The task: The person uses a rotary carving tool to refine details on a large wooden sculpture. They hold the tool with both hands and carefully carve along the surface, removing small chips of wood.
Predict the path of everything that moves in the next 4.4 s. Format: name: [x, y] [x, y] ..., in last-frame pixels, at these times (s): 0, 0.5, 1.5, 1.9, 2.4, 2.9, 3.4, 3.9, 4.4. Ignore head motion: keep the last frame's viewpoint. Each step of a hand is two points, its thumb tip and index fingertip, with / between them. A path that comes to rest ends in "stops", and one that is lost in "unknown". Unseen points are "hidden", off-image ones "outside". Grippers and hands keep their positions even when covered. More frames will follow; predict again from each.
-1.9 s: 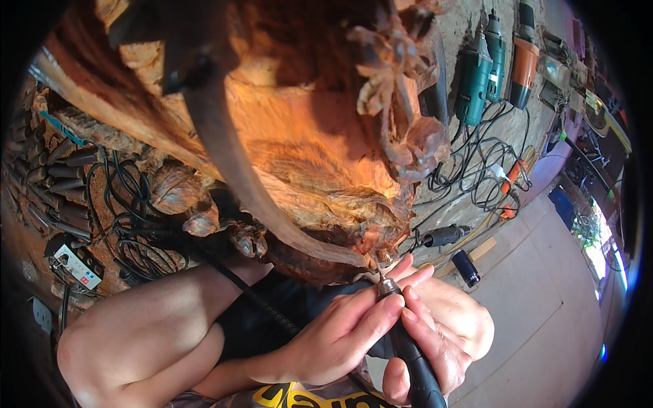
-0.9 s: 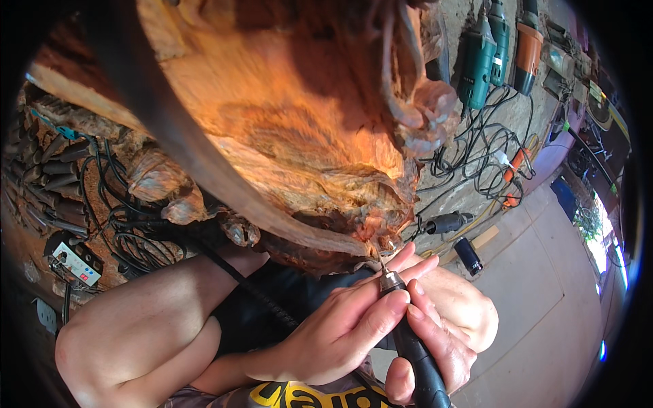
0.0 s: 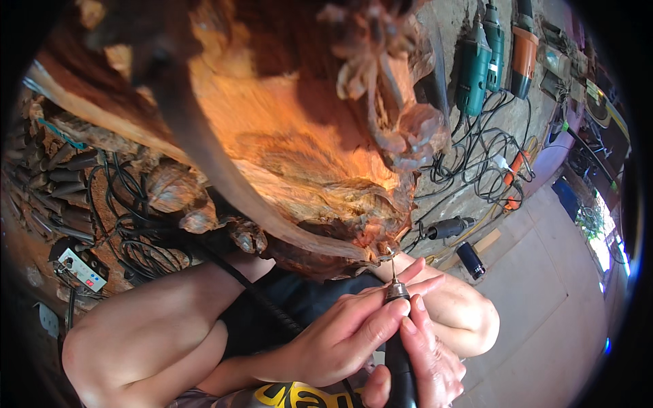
black rotary carving tool: [399, 359] [364, 357] [357, 349] [362, 356] [415, 360] [460, 336] [460, 332] [464, 330] [456, 341]
left hand: [397, 304]/[429, 281] [375, 296]/[414, 274] [367, 284]/[408, 282] [375, 291]/[407, 250] [408, 315]/[434, 303] [423, 306]/[453, 270] [426, 300]/[452, 270] [428, 296]/[458, 267] [430, 304]/[455, 277]
right hand: [407, 313]/[388, 297] [428, 256]/[413, 275] [423, 248]/[411, 259] [425, 254]/[406, 268] [450, 323]/[416, 299] [431, 370]/[439, 292] [429, 359]/[440, 287] [431, 353]/[443, 283] [425, 366]/[439, 297]

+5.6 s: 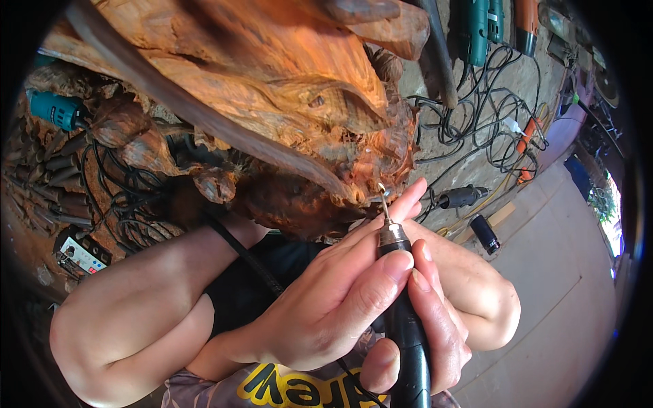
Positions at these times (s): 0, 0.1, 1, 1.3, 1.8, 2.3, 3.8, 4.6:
black rotary carving tool: [405, 318] [407, 320] [399, 311] [408, 322] [401, 330] [398, 325] [382, 315] [392, 317]
left hand: [399, 259]/[418, 218] [400, 255]/[425, 229] [400, 254]/[425, 239] [403, 255]/[431, 249] [398, 254]/[427, 228] [395, 252]/[421, 206] [384, 240]/[417, 203] [383, 233]/[420, 210]
right hand: [414, 327]/[442, 260] [417, 322]/[444, 258] [420, 303]/[437, 248] [426, 301]/[446, 245] [421, 252]/[398, 205] [409, 259]/[383, 204] [396, 288]/[437, 242] [411, 248]/[395, 201]

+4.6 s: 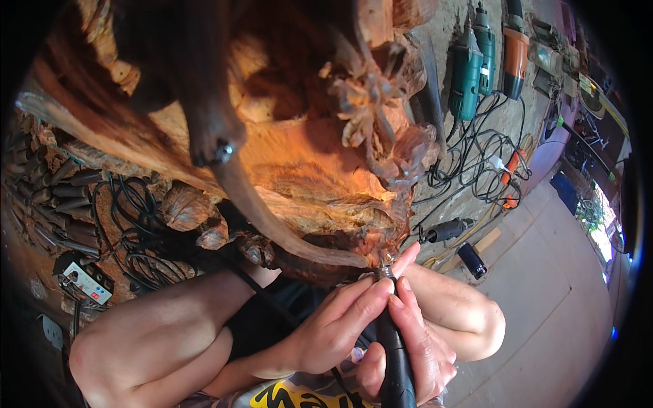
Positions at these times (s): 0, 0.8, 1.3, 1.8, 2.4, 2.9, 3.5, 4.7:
black rotary carving tool: [391, 340] [399, 345] [401, 348] [401, 366] [472, 317] [436, 346] [402, 353] [402, 342]
left hand: [383, 284]/[409, 260] [397, 290]/[405, 253] [405, 296]/[408, 248] [413, 328]/[422, 287] [404, 349]/[417, 323] [439, 339]/[441, 304] [410, 333]/[418, 272] [402, 303]/[415, 261]
right hand: [403, 293]/[391, 259] [413, 274]/[391, 272] [407, 337]/[402, 312] [399, 369]/[407, 321] [472, 343]/[479, 292] [430, 373]/[446, 317] [396, 372]/[418, 320] [401, 348]/[427, 301]

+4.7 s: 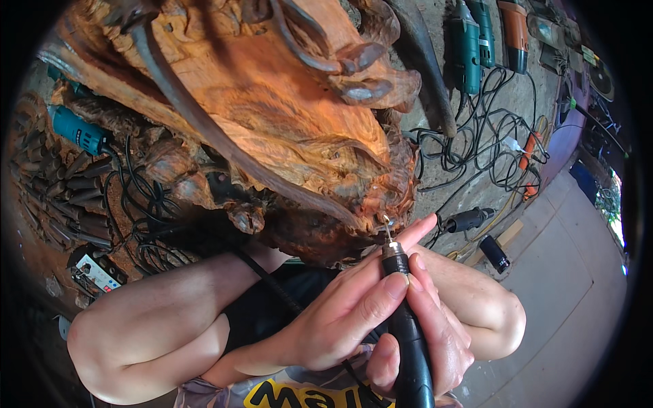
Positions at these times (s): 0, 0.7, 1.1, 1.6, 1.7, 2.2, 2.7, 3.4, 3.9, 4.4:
black rotary carving tool: [406, 325] [395, 332] [393, 329] [394, 334] [386, 329] [385, 329] [389, 325] [412, 331] [416, 325] [422, 318]
left hand: [402, 274]/[421, 233] [395, 283]/[416, 241] [396, 276]/[418, 236] [392, 275]/[417, 240] [386, 274]/[413, 238] [382, 267]/[412, 234] [388, 262]/[416, 232] [411, 286]/[430, 241] [404, 276]/[426, 240] [405, 276]/[429, 232]
right hand: [402, 331]/[434, 273] [410, 316]/[411, 267] [427, 289]/[397, 271] [432, 271]/[397, 272] [425, 267]/[391, 269] [408, 264]/[379, 264] [414, 237]/[391, 249] [415, 254]/[400, 257] [419, 272]/[401, 270] [418, 298]/[439, 259]

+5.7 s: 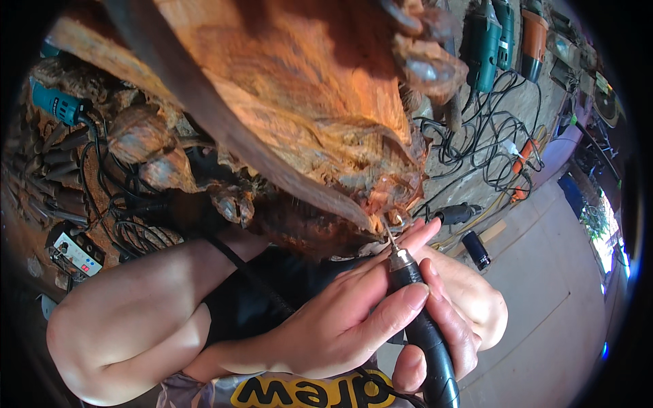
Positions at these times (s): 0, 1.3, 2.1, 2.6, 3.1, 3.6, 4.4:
black rotary carving tool: [423, 330] [401, 316] [402, 313] [408, 311] [404, 315] [407, 316] [481, 244]
left hand: [412, 295]/[411, 228] [408, 292]/[427, 262] [399, 293]/[421, 261] [405, 286]/[413, 244] [404, 292]/[419, 249] [408, 289]/[416, 243] [462, 240]/[468, 222]
right hand: [405, 339]/[427, 273] [390, 289]/[423, 271] [406, 300]/[423, 263] [413, 292]/[412, 265] [408, 314]/[427, 264] [406, 325]/[426, 268] [511, 272]/[456, 215]

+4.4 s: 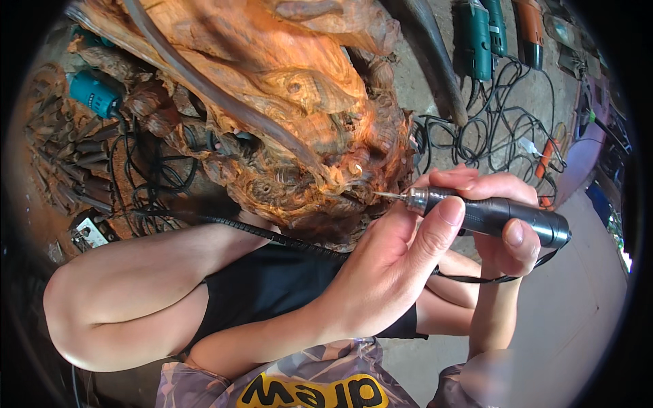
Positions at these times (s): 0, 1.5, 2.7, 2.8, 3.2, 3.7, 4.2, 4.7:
black rotary carving tool: [484, 213] [410, 291] [418, 279] [408, 279] [413, 270] [415, 272] [407, 277] [390, 308]
left hand: [450, 196]/[471, 197] [408, 250]/[415, 216] [408, 244]/[415, 214] [402, 240]/[411, 209] [402, 233]/[410, 214] [400, 223]/[411, 225] [392, 233]/[402, 212] [381, 248]/[406, 253]
right hand: [524, 243]/[453, 185] [392, 309]/[416, 255] [405, 304]/[415, 245] [399, 303]/[412, 245] [402, 290]/[410, 233] [405, 289]/[413, 233] [395, 295]/[410, 236] [369, 313]/[397, 264]

